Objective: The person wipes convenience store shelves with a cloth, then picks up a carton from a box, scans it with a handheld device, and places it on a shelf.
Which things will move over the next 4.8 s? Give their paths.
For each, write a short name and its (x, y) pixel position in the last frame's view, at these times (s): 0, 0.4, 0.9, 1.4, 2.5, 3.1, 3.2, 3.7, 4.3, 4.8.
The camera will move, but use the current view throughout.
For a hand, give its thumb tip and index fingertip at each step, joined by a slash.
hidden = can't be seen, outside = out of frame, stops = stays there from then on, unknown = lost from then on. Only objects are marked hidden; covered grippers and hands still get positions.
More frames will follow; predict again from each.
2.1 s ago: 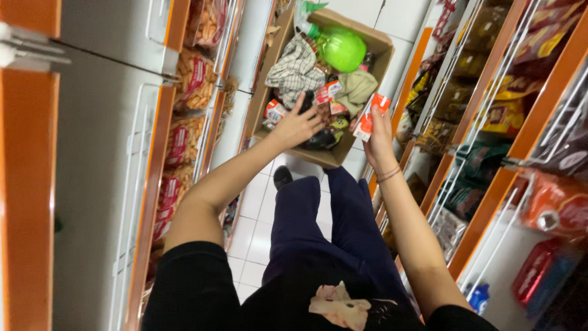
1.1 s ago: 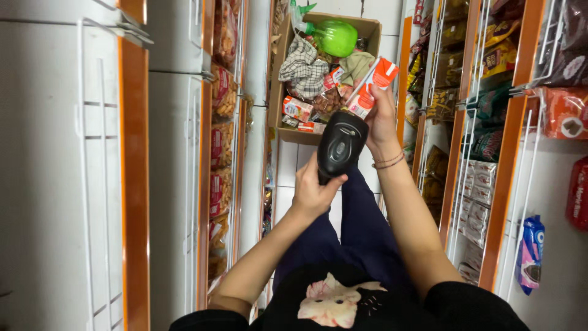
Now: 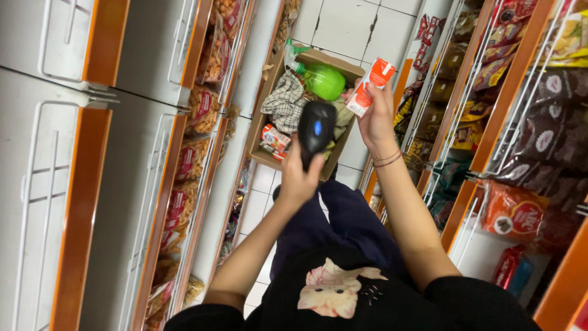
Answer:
orange yogurt drink carton: (371, 86) (387, 106) (358, 92) (232, 107) outside outside outside outside stops
black handheld barcode scanner: (315, 131) (307, 102) (285, 102) stops
left hand: (320, 157)/(308, 137) (317, 122)/(298, 104) (339, 114)/(332, 93) (196, 192)/(149, 163) unknown
right hand: (371, 86)/(370, 73) (387, 102)/(388, 90) (360, 112)/(364, 74) (221, 157)/(202, 97) unknown

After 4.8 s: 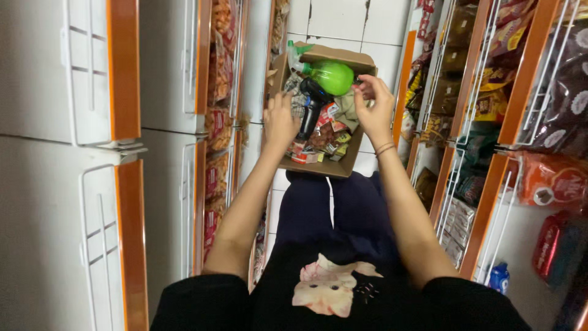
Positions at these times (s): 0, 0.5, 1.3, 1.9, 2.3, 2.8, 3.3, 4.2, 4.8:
black-and-white checkered cloth: (295, 93) (306, 112) (324, 102) (326, 96) (327, 120) (294, 138) outside hidden hidden
left hand: (291, 116)/(291, 94) (301, 116)/(306, 108) (298, 97)/(316, 98) (332, 131)/(319, 99) (329, 134)/(316, 96) (291, 189)/(299, 134) unknown
right hand: (357, 90)/(359, 78) (343, 110)/(343, 102) (363, 83)/(344, 82) (346, 88)/(342, 84) (339, 143)/(336, 114) (291, 151)/(300, 129) unknown

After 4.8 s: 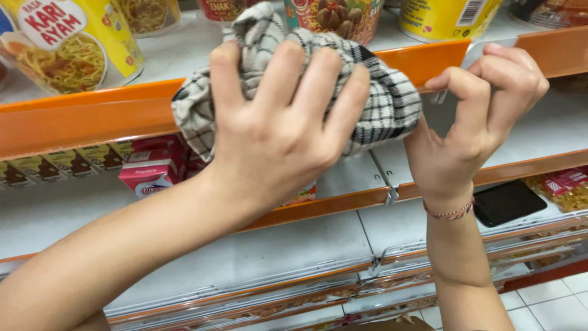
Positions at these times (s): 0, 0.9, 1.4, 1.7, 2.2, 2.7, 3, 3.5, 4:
black-and-white checkered cloth: (296, 92) (352, 99) (373, 102) (281, 111) (328, 123) (318, 112) (165, 130) outside outside
right hand: (413, 93)/(438, 83) (451, 124)/(508, 93) (428, 129)/(486, 96) (422, 129)/(481, 93) (428, 124)/(490, 87) (395, 128)/(422, 67) (264, 154)/(272, 83) (68, 160)/(33, 91) outside

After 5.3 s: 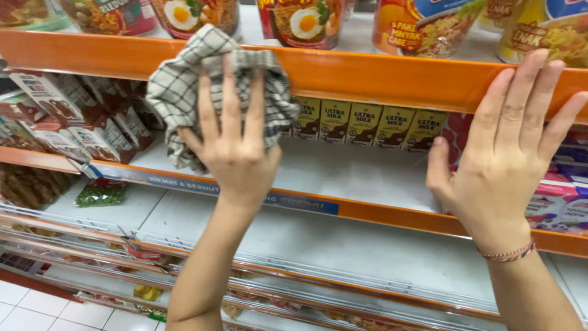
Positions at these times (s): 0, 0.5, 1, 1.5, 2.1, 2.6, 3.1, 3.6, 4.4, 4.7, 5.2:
black-and-white checkered cloth: (221, 97) (235, 70) (45, 31) (119, 44) (12, 15) (152, 59) (186, 45) (365, 79) (347, 201) (333, 193) (173, 149)
left hand: (255, 118)/(268, 70) (259, 98)/(280, 66) (106, 91)/(63, 5) (138, 52)/(137, 10) (42, 11)/outside (154, 73)/(168, 33) (207, 62)/(225, 17) (389, 103)/(433, 65) (367, 218)/(389, 207) (350, 210)/(368, 196) (209, 174)/(186, 137)
right hand: (442, 138)/(506, 66) (298, 131)/(337, 60) (243, 90)/(248, 43) (231, 83)/(221, 57) (280, 90)/(288, 80) (233, 98)/(235, 36) (288, 113)/(298, 48) (420, 151)/(468, 91) (416, 237)/(428, 210) (361, 222)/(377, 195) (263, 198)/(273, 169)

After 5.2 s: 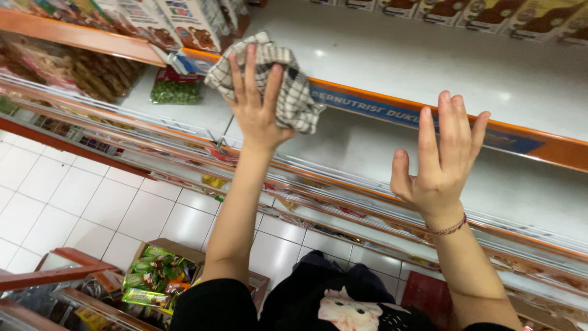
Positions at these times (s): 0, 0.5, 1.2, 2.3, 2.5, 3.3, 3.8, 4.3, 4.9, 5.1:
black-and-white checkered cloth: (266, 83) (260, 74) (238, 64) (501, 148) (539, 169) outside outside (550, 246) (551, 235) (509, 216)
left hand: (313, 114)/(285, 64) (308, 114)/(273, 55) (279, 89)/(264, 56) (530, 174)/(534, 159) (577, 199)/(585, 182) outside outside (577, 261)/outside (567, 260)/outside (526, 242)/(561, 239)
right hand: (403, 147)/(427, 108) (403, 112)/(406, 101) (395, 96)/(390, 99) outside outside outside outside outside outside outside

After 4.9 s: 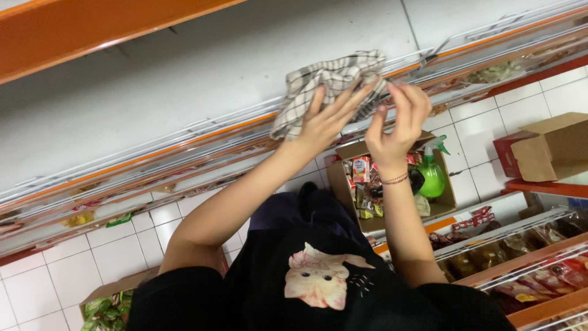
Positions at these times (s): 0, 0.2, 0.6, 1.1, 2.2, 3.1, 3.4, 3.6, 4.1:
black-and-white checkered cloth: (329, 92) (280, 102) (225, 128) (290, 119) (205, 126) (245, 123) (140, 148) (32, 182) (74, 167)
left hand: (352, 106)/(362, 89) (310, 116)/(325, 98) (247, 137)/(239, 119) (307, 126)/(310, 104) (220, 131)/(226, 114) (245, 133)/(248, 117) (145, 149)/(152, 129) (100, 172)/(37, 164) (82, 173)/(83, 158)
right hand: (382, 106)/(391, 84) (360, 100)/(365, 72) (351, 112)/(347, 98) (355, 122)/(352, 105) (291, 124)/(287, 115) (249, 135)/(244, 125) (210, 149)/(195, 140) (183, 162)/(166, 156) (131, 191)/(110, 184)

